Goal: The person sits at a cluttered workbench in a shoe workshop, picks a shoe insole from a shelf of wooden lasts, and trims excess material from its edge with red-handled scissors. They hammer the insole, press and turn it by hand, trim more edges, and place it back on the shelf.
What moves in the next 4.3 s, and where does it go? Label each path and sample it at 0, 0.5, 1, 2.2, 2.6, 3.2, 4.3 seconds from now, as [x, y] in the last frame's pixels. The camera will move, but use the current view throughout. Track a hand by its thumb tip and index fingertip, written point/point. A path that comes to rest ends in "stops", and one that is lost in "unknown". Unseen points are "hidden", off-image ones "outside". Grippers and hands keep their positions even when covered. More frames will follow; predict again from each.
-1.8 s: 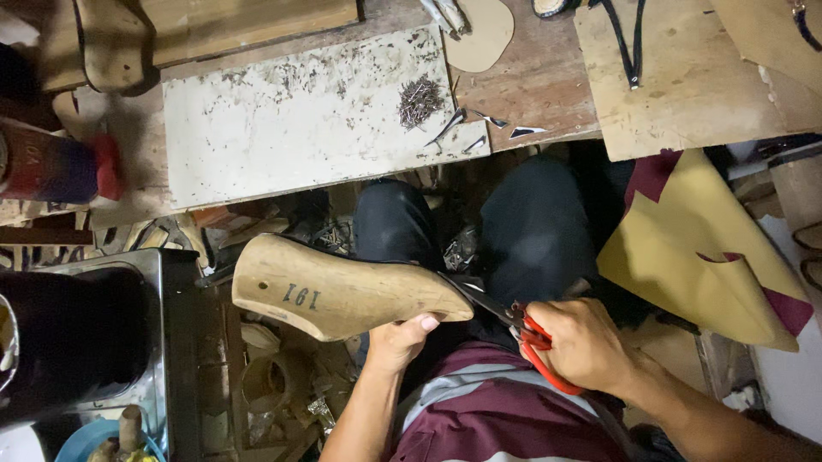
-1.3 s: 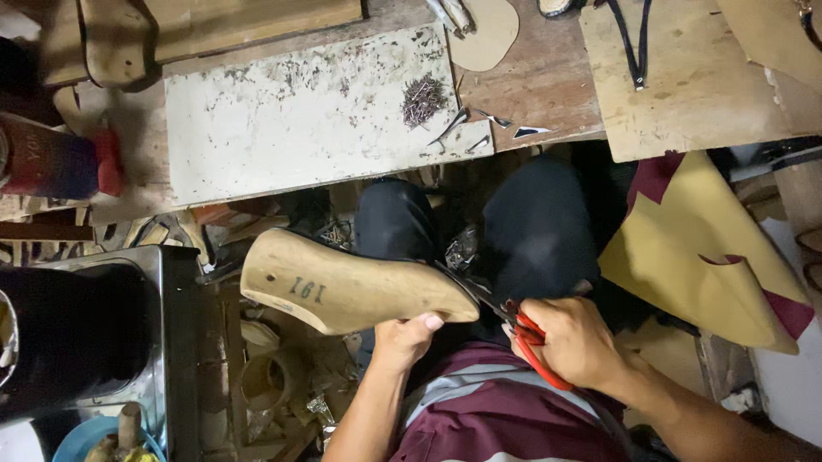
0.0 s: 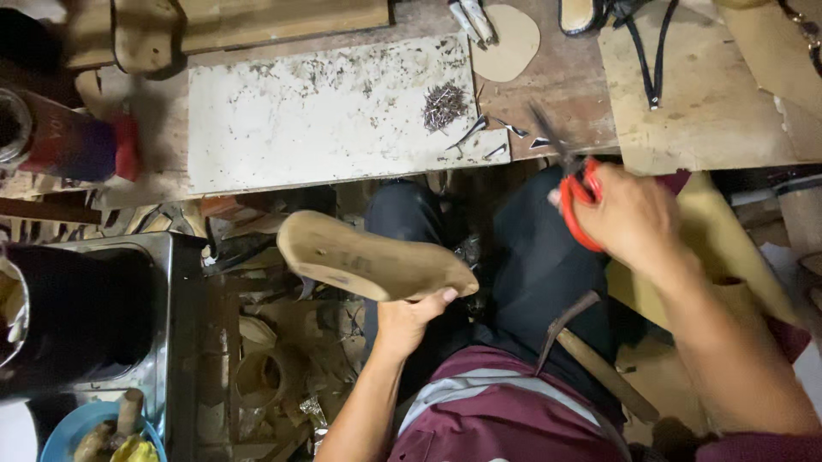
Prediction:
red-handled scissors: [572, 173] [597, 111] stops
wooden shoe last marked 191 with insole: [372, 263] [445, 335] [511, 345] [391, 184] [237, 27] outside [202, 6]
left hand: [448, 297]/[440, 275] [446, 282]/[449, 256] [490, 298]/[493, 270] [372, 247]/[356, 206] [231, 54]/[210, 33] [198, 0]/outside outside
right hand: [557, 200]/[595, 199] [561, 164]/[580, 147] [520, 256]/[505, 256] [523, 262]/[521, 246] [504, 270]/[510, 259] stops

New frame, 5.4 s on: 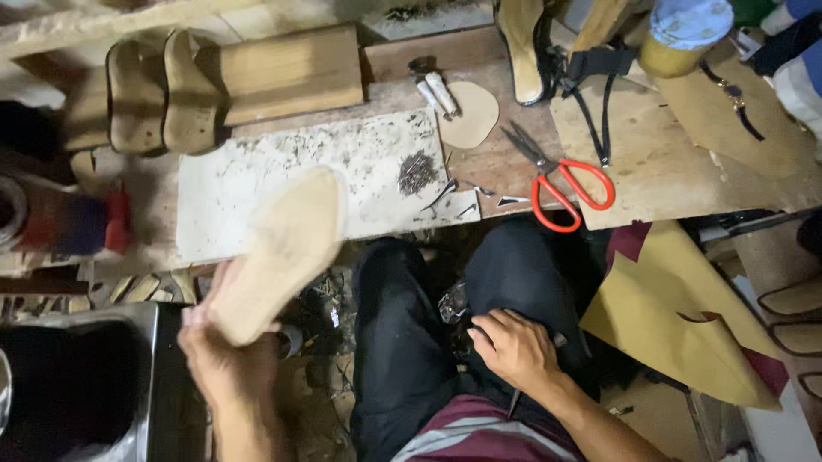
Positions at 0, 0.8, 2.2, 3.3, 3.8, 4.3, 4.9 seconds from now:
wooden shoe last: [276, 257] [433, 324] [447, 298] [444, 291] [449, 295] [447, 315] [441, 331]
tan insole with black edging: hidden hidden [527, 304] [453, 288] [453, 291] [449, 337] [447, 356]
left hand: [202, 309]/[226, 272] [372, 304]/[389, 310] [407, 326]/[386, 277] [402, 316]/[384, 269] [404, 291]/[399, 272] [380, 343]/[373, 317] [373, 361]/[367, 329]
right hand: [474, 331]/[478, 322] [712, 375]/[718, 359] [500, 332]/[490, 313] [417, 309]/[410, 289] [423, 318]/[408, 296] [510, 335]/[516, 292] [509, 352]/[516, 319]

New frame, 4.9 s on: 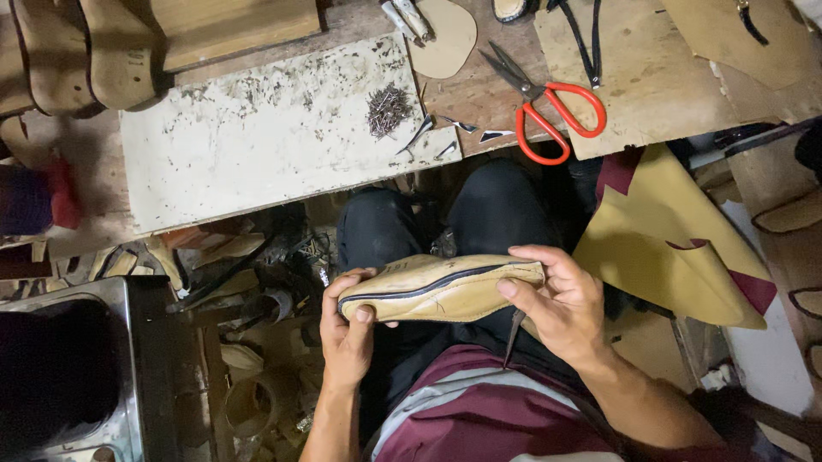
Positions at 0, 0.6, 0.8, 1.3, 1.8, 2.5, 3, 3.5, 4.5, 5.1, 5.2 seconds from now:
wooden shoe last: [434, 272] [439, 244] [437, 237] [435, 238] [435, 239] [447, 234] stops
tan insole with black edging: [442, 296] [443, 246] [443, 243] [441, 240] [438, 239] [449, 232] stops
left hand: [366, 308]/[358, 278] [390, 245]/[384, 231] [391, 242]/[385, 229] [397, 246]/[382, 224] [395, 239]/[384, 221] [394, 231]/[383, 215] stops
right hand: [505, 286]/[511, 253] [474, 253]/[476, 223] [449, 268]/[447, 242] [447, 262]/[444, 238] [446, 261]/[443, 235] [398, 111]/[404, 107] [401, 106]/[407, 106] [395, 104]/[400, 104] [409, 108]/[413, 104] [410, 102]/[409, 94] [403, 116]/[401, 109]

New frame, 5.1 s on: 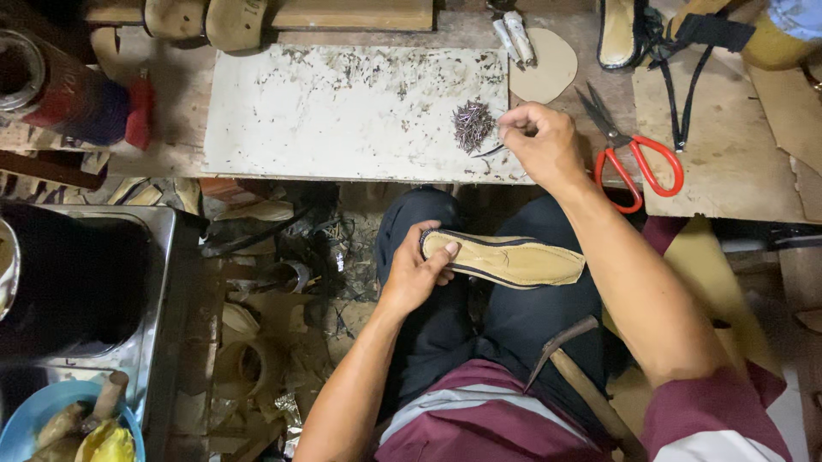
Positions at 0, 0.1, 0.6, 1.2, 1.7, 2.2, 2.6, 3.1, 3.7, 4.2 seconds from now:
wooden-handled cobbler's hammer: [575, 376] [575, 376] [575, 376] [575, 376] [575, 376] [575, 376] [575, 376] [575, 376] [572, 377] [508, 300]
left hand: [453, 245]/[440, 225] [453, 245]/[439, 225] [451, 245]/[442, 232] [448, 249]/[442, 230] [447, 249]/[442, 226] [442, 248]/[439, 224] [437, 250]/[438, 227] [444, 247]/[439, 223] stops
right hand: [499, 131]/[499, 123] [490, 143]/[490, 135] [439, 242]/[439, 232] [431, 239]/[431, 230] [434, 237]/[435, 229] [435, 236]/[436, 232] [428, 246]/[430, 241] [436, 246]/[438, 236] [566, 403]/[559, 348] [502, 329]/[511, 281]

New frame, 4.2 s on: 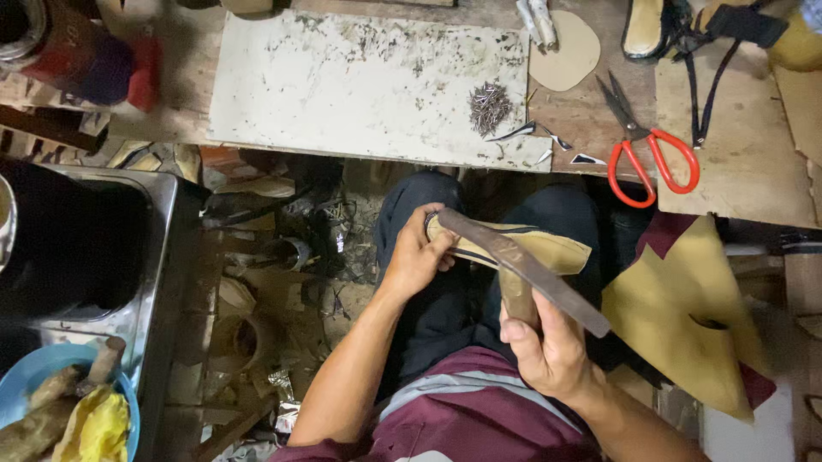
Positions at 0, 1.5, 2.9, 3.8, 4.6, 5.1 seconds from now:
wooden shoe last: [507, 246] [514, 253] [508, 325] [472, 293] [475, 289] [476, 287]
tan insole with black edging: [510, 246] [516, 261] [510, 320] [474, 293] [477, 289] [478, 287]
wooden-handled cobbler's hammer: [518, 289] [570, 378] stops
left hand: [452, 232]/[443, 208] [457, 252]/[447, 229] [515, 314]/[510, 279] [465, 251]/[466, 240] [471, 246]/[472, 234] [473, 245]/[474, 235]
right hand: [507, 318]/[519, 270] [578, 404]/[589, 366] [516, 329]/[527, 286] [513, 122]/[517, 103] [505, 96]/[513, 95] [536, 79]/[535, 81]

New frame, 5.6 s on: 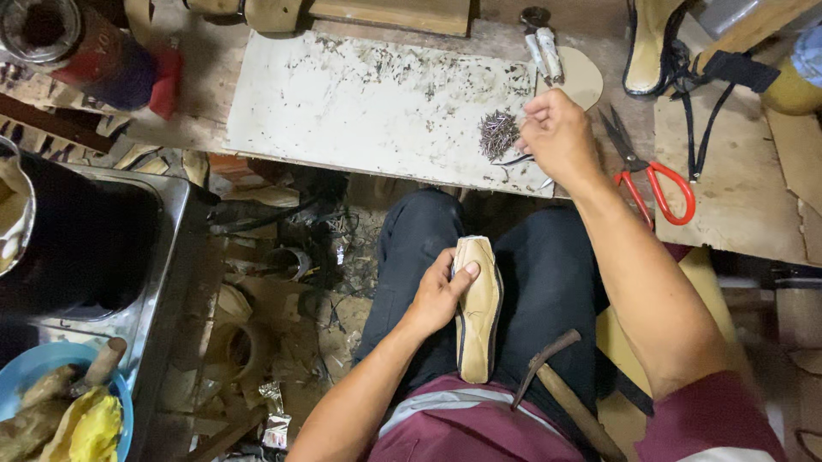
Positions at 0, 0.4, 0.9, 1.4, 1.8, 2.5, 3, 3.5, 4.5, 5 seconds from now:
wooden shoe last: [477, 309] [477, 309] [505, 321] [506, 326] [503, 323] [504, 324] [500, 323] [501, 324] [496, 344] [448, 332]
tan insole with black edging: [478, 309] [479, 309] [510, 323] [510, 327] [507, 324] [507, 325] [504, 324] [503, 324] [489, 294] [456, 264]
wooden-handled cobbler's hammer: [564, 395] [564, 395] [564, 395] [564, 395] [564, 395] [570, 397] [591, 336] [592, 345] [591, 416] [591, 416]
left hand: [475, 266]/[475, 255] [477, 267]/[478, 256] [536, 284]/[529, 262] [532, 299]/[535, 282] [523, 297]/[532, 284] [520, 295]/[527, 294] [522, 299]/[524, 289] [528, 306]/[517, 272] [503, 331]/[514, 277] [454, 291]/[458, 277]
right hand: [522, 118]/[526, 110] [536, 117]/[541, 104] [560, 265]/[554, 259] [548, 300]/[544, 296] [534, 295]/[535, 293] [561, 421]/[571, 375] [578, 364]/[590, 327] [578, 366]/[589, 333] [641, 317]/[654, 293] [639, 216]/[657, 175]

